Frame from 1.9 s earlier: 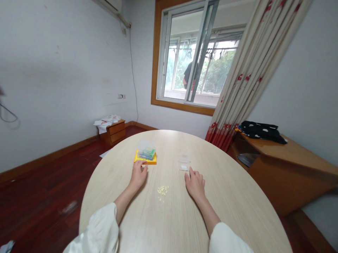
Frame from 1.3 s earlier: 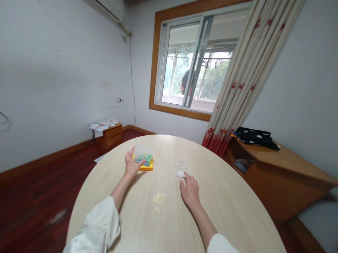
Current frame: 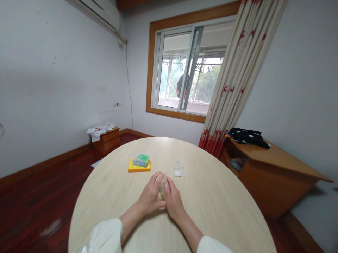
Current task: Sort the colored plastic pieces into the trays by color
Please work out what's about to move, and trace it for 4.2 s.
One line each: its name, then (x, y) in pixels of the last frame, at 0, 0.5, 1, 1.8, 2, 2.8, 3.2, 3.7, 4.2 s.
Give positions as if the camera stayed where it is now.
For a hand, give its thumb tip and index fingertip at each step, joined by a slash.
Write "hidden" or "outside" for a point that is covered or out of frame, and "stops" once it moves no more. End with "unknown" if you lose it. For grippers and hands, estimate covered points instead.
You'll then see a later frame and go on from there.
left hand: (166, 198)/(166, 176) (165, 202)/(166, 176) (164, 184)/(159, 168) (164, 184)/(160, 170) (164, 185)/(160, 172) (164, 185)/(158, 170) (164, 185)/(158, 169) (164, 182)/(159, 166) (159, 177)/(160, 167)

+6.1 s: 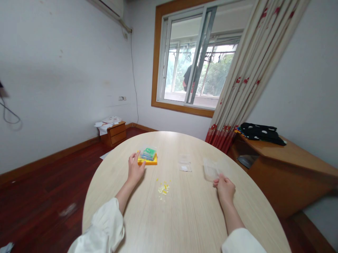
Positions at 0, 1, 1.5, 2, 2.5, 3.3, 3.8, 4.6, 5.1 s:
clear hinged plastic case: (148, 153) (148, 154) (169, 169) (178, 177) (171, 178) (170, 178) (175, 186) (175, 174) (168, 173)
green plastic pieces: (151, 152) (149, 154) (169, 169) (176, 175) (170, 178) (163, 182) (172, 199) (172, 196) (172, 196)
left hand: (144, 161)/(141, 152) (151, 157)/(145, 152) (170, 176)/(170, 164) (170, 177)/(169, 163) (174, 177)/(168, 163) (168, 176)/(169, 163) (169, 200)/(176, 182) (162, 173)/(164, 162) (162, 170)/(157, 162)
right hand: (220, 174)/(217, 180) (218, 171)/(224, 172) (181, 178)/(184, 166) (177, 179)/(178, 167) (173, 181)/(171, 171) (178, 177)/(175, 175) (184, 176)/(180, 174) (185, 173)/(183, 170) (170, 183)/(168, 177)

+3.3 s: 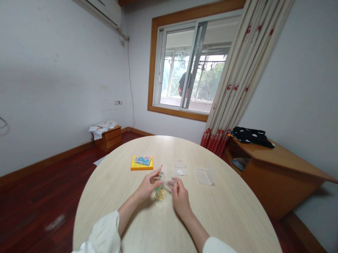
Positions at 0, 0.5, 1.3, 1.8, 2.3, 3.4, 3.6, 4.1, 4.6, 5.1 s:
clear hinged plastic case: (165, 183) (171, 191) (170, 179) (164, 178) (191, 169) (207, 172) stops
clear hinged plastic case: (143, 161) (143, 161) (143, 161) (143, 161) (143, 161) (143, 161) (144, 161) (145, 164) (157, 171) (173, 184)
green plastic pieces: (159, 188) (168, 205) (167, 201) stops
blue plastic pieces: (143, 161) (143, 161) (143, 161) (143, 161) (143, 161) (143, 161) (144, 161) (144, 165) (156, 172) (173, 191)
left hand: (164, 181)/(165, 168) (165, 205)/(172, 187) (158, 178)/(160, 167) (158, 175)/(153, 167) (153, 171)/(152, 169) (140, 169)/(140, 158) (141, 170)/(141, 162) (143, 169)/(142, 163) (155, 177)/(151, 165) (169, 188)/(163, 172)
right hand: (174, 182)/(171, 180) (179, 180)/(176, 179) (180, 177)/(179, 175) (166, 189)/(164, 182) (187, 177)/(187, 181) (200, 180)/(202, 174) (200, 180)/(201, 174) (197, 179)/(198, 174) (181, 182)/(182, 174) (168, 190)/(165, 177)

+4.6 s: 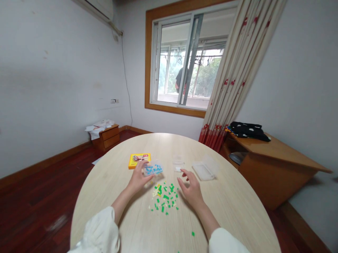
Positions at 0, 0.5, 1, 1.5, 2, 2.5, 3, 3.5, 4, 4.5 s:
clear hinged plastic case: (153, 169) (167, 182) (166, 183) (168, 186) (165, 182) (168, 186) (166, 174) (175, 172) (182, 168) (180, 167)
blue plastic pieces: (153, 169) (171, 187) (168, 188) (169, 190) (161, 186) (163, 198) stops
left hand: (153, 174)/(149, 163) (167, 185)/(161, 170) (167, 184)/(161, 169) (169, 180)/(166, 176) (164, 188)/(164, 166) (164, 202)/(172, 180) (154, 169)/(151, 163) (155, 171)/(153, 165) (138, 170)/(138, 161) (138, 172)/(140, 166)
right hand: (180, 178)/(180, 170) (166, 187)/(163, 174) (167, 187)/(163, 175) (174, 180)/(167, 176) (177, 176)/(172, 176) (179, 176)/(174, 175) (174, 179)/(173, 172) (172, 182)/(170, 185) (186, 178)/(184, 179) (188, 176)/(185, 173)

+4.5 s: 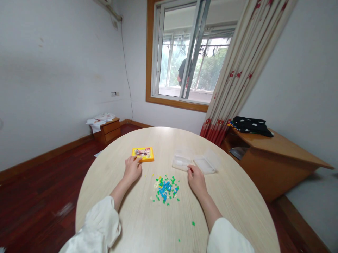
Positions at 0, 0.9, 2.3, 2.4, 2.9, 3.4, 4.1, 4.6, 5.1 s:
yellow hinged box: (143, 154) (145, 158) (163, 167) (161, 165) (161, 163) (159, 161) (159, 158) (139, 153) (126, 154)
brown plastic pieces: hidden hidden (166, 168) (165, 168) (164, 171) (163, 176) stops
left hand: (139, 165)/(142, 160) (142, 166)/(140, 156) (153, 162)/(154, 159) (149, 159)/(153, 158) (140, 154)/(147, 154) (135, 151)/(142, 154) (147, 156)/(149, 156) (129, 153)/(132, 154) (119, 154)/(120, 155)
right hand: (189, 169)/(186, 166) (184, 173)/(179, 168) (170, 177)/(174, 161) (170, 177)/(174, 161) (174, 174)/(178, 159) (180, 175)/(178, 161) (179, 169)/(178, 161) (179, 168)/(175, 167) (178, 178)/(178, 183)

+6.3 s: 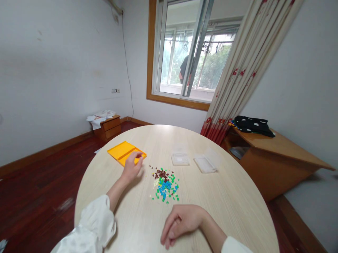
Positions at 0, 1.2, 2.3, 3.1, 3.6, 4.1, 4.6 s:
green plastic pieces: (167, 188) (168, 190) (164, 193) (166, 195) (162, 197) (162, 196) (167, 186)
blue plastic pieces: (165, 187) (168, 190) (165, 195) (165, 196) (165, 195) (163, 195) hidden
brown plastic pieces: (161, 174) (167, 178) (164, 182) (170, 185) (167, 184) (166, 183) hidden
left hand: (143, 158)/(143, 155) (162, 188)/(162, 167) (161, 166)/(164, 169) (160, 182)/(161, 181) (163, 180)/(166, 183) (165, 176)/(165, 170) (172, 187)/(168, 175)
right hand: (170, 238)/(163, 243) (194, 241)/outside (166, 185)/(165, 173) (174, 177)/(169, 174) (162, 195)/(163, 176) (161, 189)/(163, 176) (168, 190)/(165, 176)

